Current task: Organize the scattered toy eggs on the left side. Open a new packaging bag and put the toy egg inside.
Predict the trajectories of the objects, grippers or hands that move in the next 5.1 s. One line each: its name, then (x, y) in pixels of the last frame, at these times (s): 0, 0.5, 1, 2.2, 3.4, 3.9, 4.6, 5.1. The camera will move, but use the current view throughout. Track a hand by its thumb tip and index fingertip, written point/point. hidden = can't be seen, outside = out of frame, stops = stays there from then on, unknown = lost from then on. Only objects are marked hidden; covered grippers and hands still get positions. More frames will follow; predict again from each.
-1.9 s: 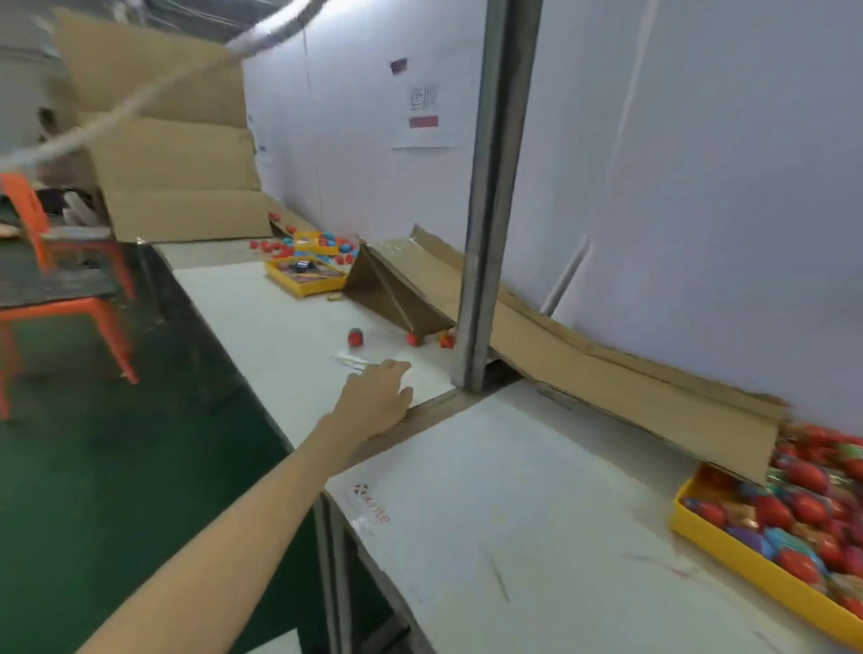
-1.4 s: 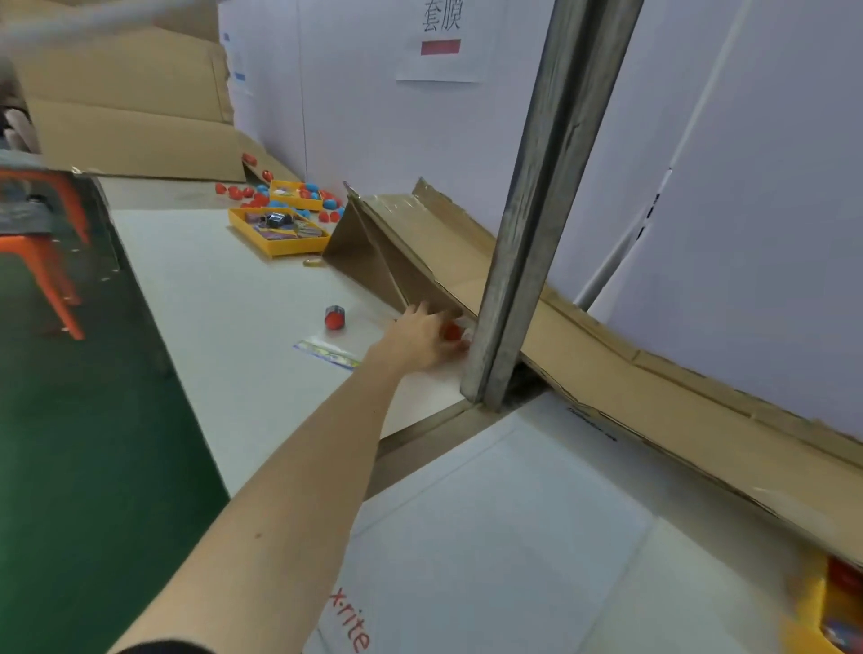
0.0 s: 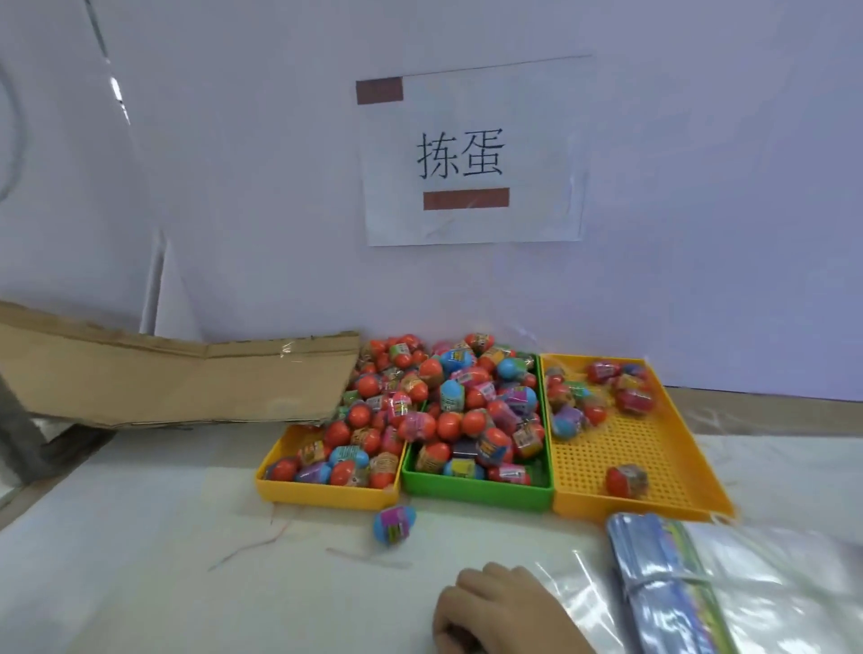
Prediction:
blue toy egg with purple wrapper: (394, 525) (394, 525) (394, 525) (394, 525) (394, 525) (394, 525) (394, 525) (436, 542)
clear packaging bag with colorful header: (573, 600) (573, 600) (573, 600) (478, 608) (580, 425) (511, 424) (487, 454) (446, 472)
loose stack of clear packaging bags: (587, 623) (587, 623) (587, 623) outside outside stops

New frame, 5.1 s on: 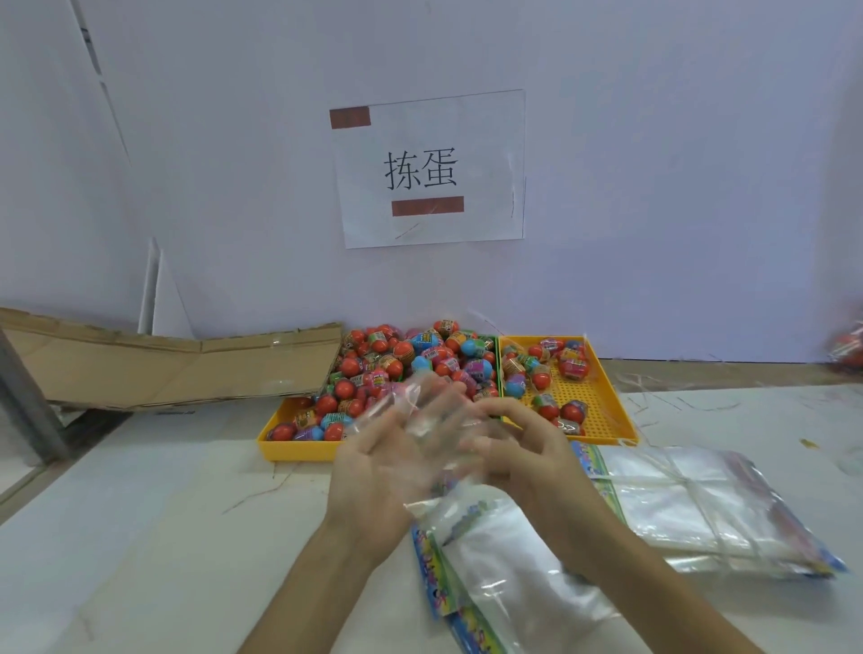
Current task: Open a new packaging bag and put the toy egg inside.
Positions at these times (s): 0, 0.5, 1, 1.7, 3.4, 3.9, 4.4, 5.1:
blue toy egg with purple wrapper: (444, 491) (444, 498) (459, 442) (461, 443) (467, 428) (464, 429) (475, 419) (475, 411)
clear packaging bag with colorful header: (418, 432) (356, 411) (358, 413) (375, 416) (422, 427) (442, 443) (457, 436) (455, 431)
left hand: (404, 403)/(439, 384) (347, 397)/(369, 371) (345, 391)/(368, 370) (366, 393)/(388, 372) unknown
right hand: (466, 446)/(463, 421) (451, 503)/(422, 487) (467, 455)/(459, 431) (465, 448)/(455, 425) (468, 449)/(486, 407) (465, 452)/(464, 423) (469, 445)/(478, 409) (474, 437)/(488, 408)

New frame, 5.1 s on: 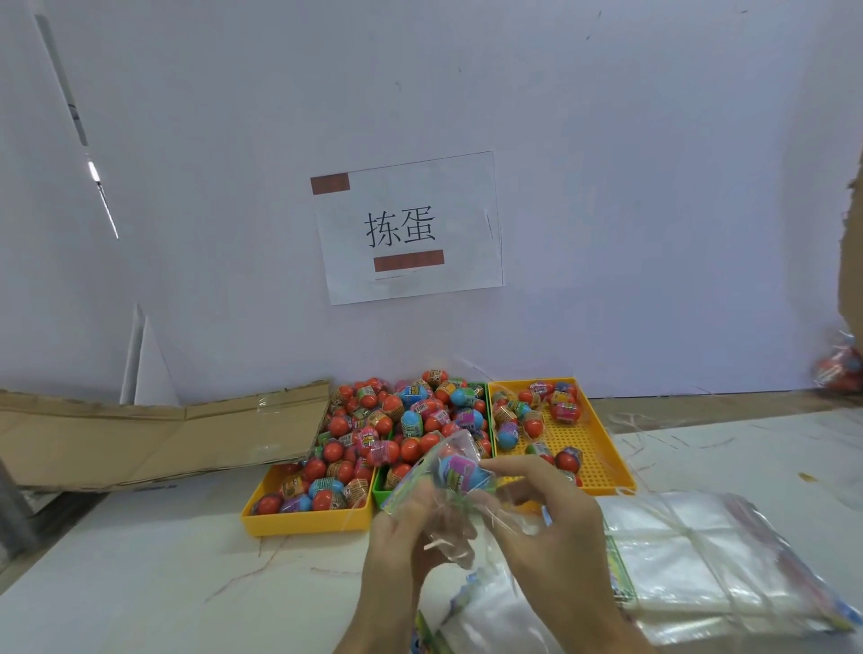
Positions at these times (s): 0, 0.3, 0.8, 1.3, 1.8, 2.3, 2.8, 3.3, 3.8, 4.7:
blue toy egg with purple wrapper: (464, 475) (463, 480) (481, 467) (449, 506) (361, 455) (336, 448) (381, 450) (400, 461) (415, 478) (423, 500)
clear packaging bag with colorful header: (445, 496) (446, 501) (459, 490) (446, 536) (402, 459) (373, 452) (407, 462) (420, 475) (422, 489) (431, 515)
red toy egg with dark wrapper: hidden hidden hidden hidden hidden (501, 420) (481, 418) (451, 468) (449, 475) (454, 489)
left hand: (441, 484)/(475, 504) (465, 504)/(460, 498) (360, 445)/(454, 477) (458, 516)/(474, 512) (377, 470)/(380, 448) (347, 456)/(349, 434) (391, 466)/(392, 442) (409, 474)/(407, 447) (435, 502)/(439, 476) (427, 482)/(436, 475)
right hand: (465, 501)/(477, 470) (453, 508)/(482, 488) (482, 489)/(502, 473) (466, 520)/(463, 492) (474, 449)/(473, 442) (484, 438)/(476, 411) (482, 435)/(499, 407) (458, 480)/(476, 462) (460, 485)/(467, 463) (473, 486)/(467, 461)

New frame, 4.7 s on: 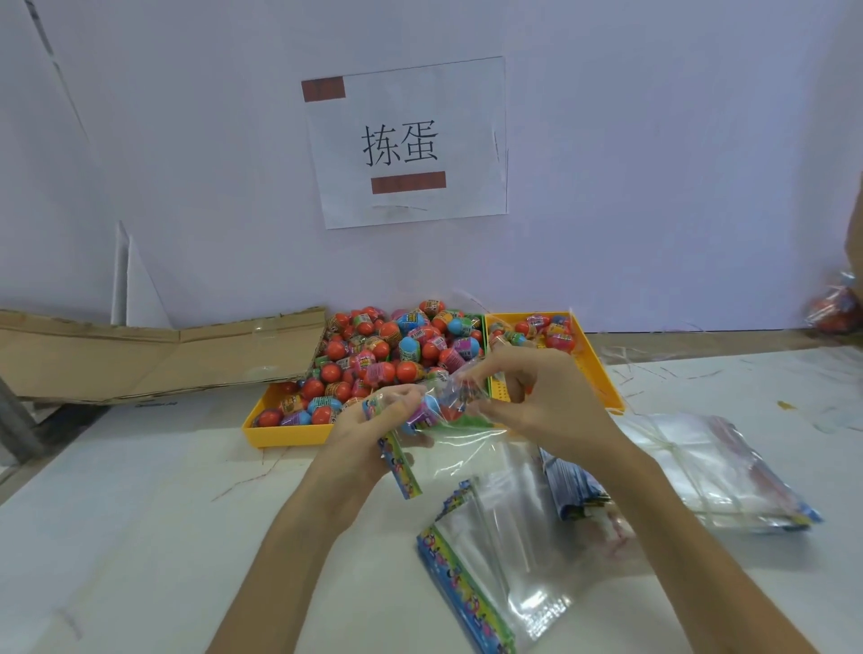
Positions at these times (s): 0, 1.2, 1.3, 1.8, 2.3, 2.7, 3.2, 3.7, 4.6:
blue toy egg with purple wrapper: (422, 411) (419, 423) (420, 420) (407, 435) (428, 431) (423, 423) (425, 423) (415, 413) (424, 411)
clear packaging bag with colorful header: (429, 425) (428, 437) (429, 434) (430, 425) (438, 433) (440, 427) (443, 423) (439, 406) (442, 393)
red toy egg with dark wrapper: (452, 402) (450, 422) (451, 420) (451, 416) (461, 421) (448, 426) (453, 438) (447, 431) (465, 422)
left hand: (427, 393)/(434, 390) (448, 431)/(448, 401) (445, 422)/(446, 398) (432, 405)/(442, 393) (456, 446)/(457, 398) (447, 436)/(447, 390) (446, 442)/(440, 385) (446, 430)/(416, 356) (450, 417)/(444, 415)
right hand: (471, 400)/(465, 377) (464, 413)/(454, 392) (466, 407)/(441, 394) (455, 412)/(444, 392) (463, 397)/(461, 398) (449, 425)/(443, 398) (449, 412)/(440, 406) (458, 375)/(465, 331) (458, 367)/(454, 378)

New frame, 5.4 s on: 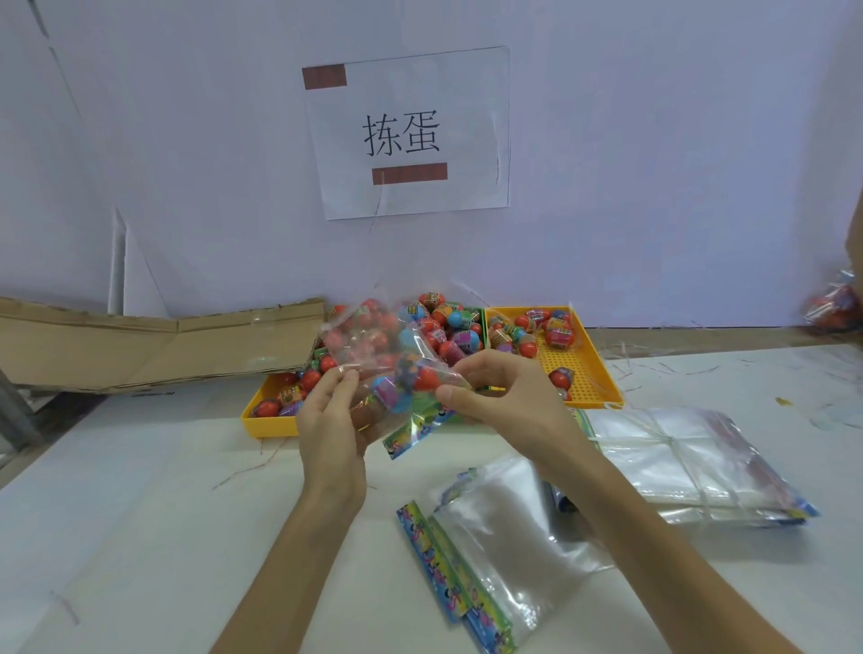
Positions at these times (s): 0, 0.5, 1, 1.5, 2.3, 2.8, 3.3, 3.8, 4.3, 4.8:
blue toy egg with purple wrapper: (391, 394) (427, 414) (370, 447) (411, 445) (418, 414) (403, 418) (419, 430) (433, 437) (434, 442) (423, 444)
clear packaging bag with colorful header: (391, 375) (403, 389) (377, 417) (420, 407) (432, 383) (420, 385) (439, 399) (448, 406) (449, 414) (442, 412)
red toy egg with dark wrapper: (418, 376) (438, 379) (394, 422) (435, 425) (448, 405) (435, 412) (450, 426) (461, 434) (463, 437) (454, 439)
red toy egg with pale label: hidden hidden hidden (554, 394) (554, 394) (554, 394) (537, 318) (460, 355) (450, 383) (442, 408)
left hand: (355, 373)/(377, 365) (351, 351)/(367, 354) (356, 368)/(373, 372) (347, 344)/(401, 344) (391, 362)/(412, 353) (385, 366)/(402, 368) (407, 376)/(422, 369) (435, 393)/(448, 375) (447, 402)/(450, 372) (423, 389)/(430, 383)
right hand: (435, 384)/(444, 378) (464, 353)/(461, 371) (455, 374)/(458, 342) (451, 382)/(434, 383) (458, 364)/(459, 369) (553, 358)/(547, 356) (529, 321)/(542, 296) (461, 369)/(469, 344) (452, 387)/(442, 374) (558, 383)/(548, 373)

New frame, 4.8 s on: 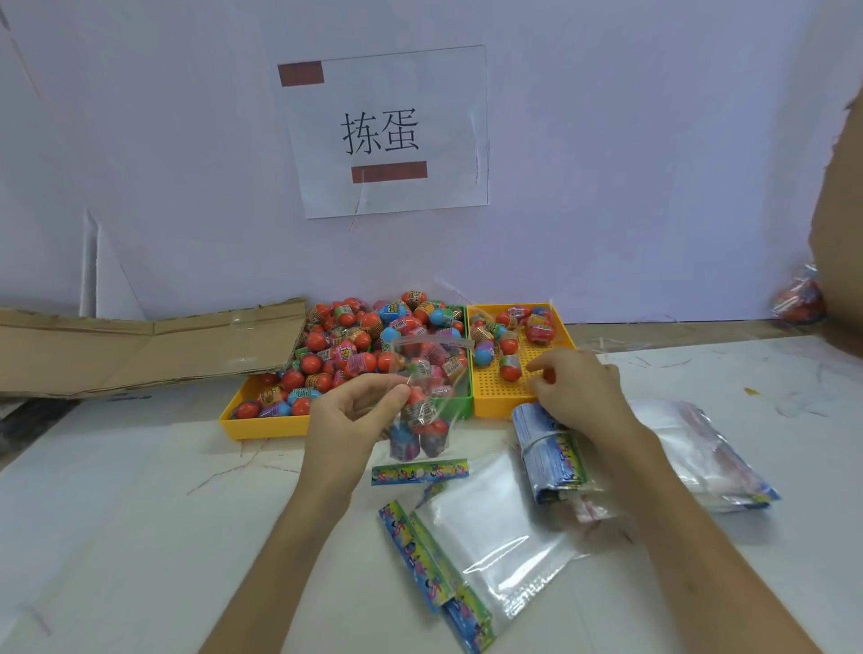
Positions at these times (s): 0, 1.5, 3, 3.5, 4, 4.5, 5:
blue toy egg with purple wrapper: (403, 441) (403, 446) (358, 417) (380, 449) (397, 423) (429, 427) (442, 401)
clear packaging bag with colorful header: (422, 409) (422, 415) (372, 383) (365, 418) (372, 400) (414, 399) (419, 365)
red toy egg with dark wrapper: (434, 436) (432, 443) (392, 404) (398, 415) (407, 388) (442, 396) (445, 365)
red toy egg with pale label: (421, 405) (413, 415) (379, 366) (360, 405) (365, 414) (396, 409) (413, 372)
red toy egg with blue wrapper: (550, 373) (443, 399) (348, 367) (337, 409) (342, 390) (389, 382) (408, 333)
left hand: (403, 387)/(410, 381) (407, 385)/(417, 378) (367, 378)/(376, 359) (329, 361)/(338, 352) (293, 352)/(332, 365) (380, 364)/(379, 363) (387, 282)/(386, 305)
right hand: (538, 378)/(528, 369) (432, 420)/(426, 393) (405, 391)/(409, 393) (412, 386)/(407, 390) (429, 371)/(431, 393) (463, 380)/(441, 399) (473, 359)/(455, 378)

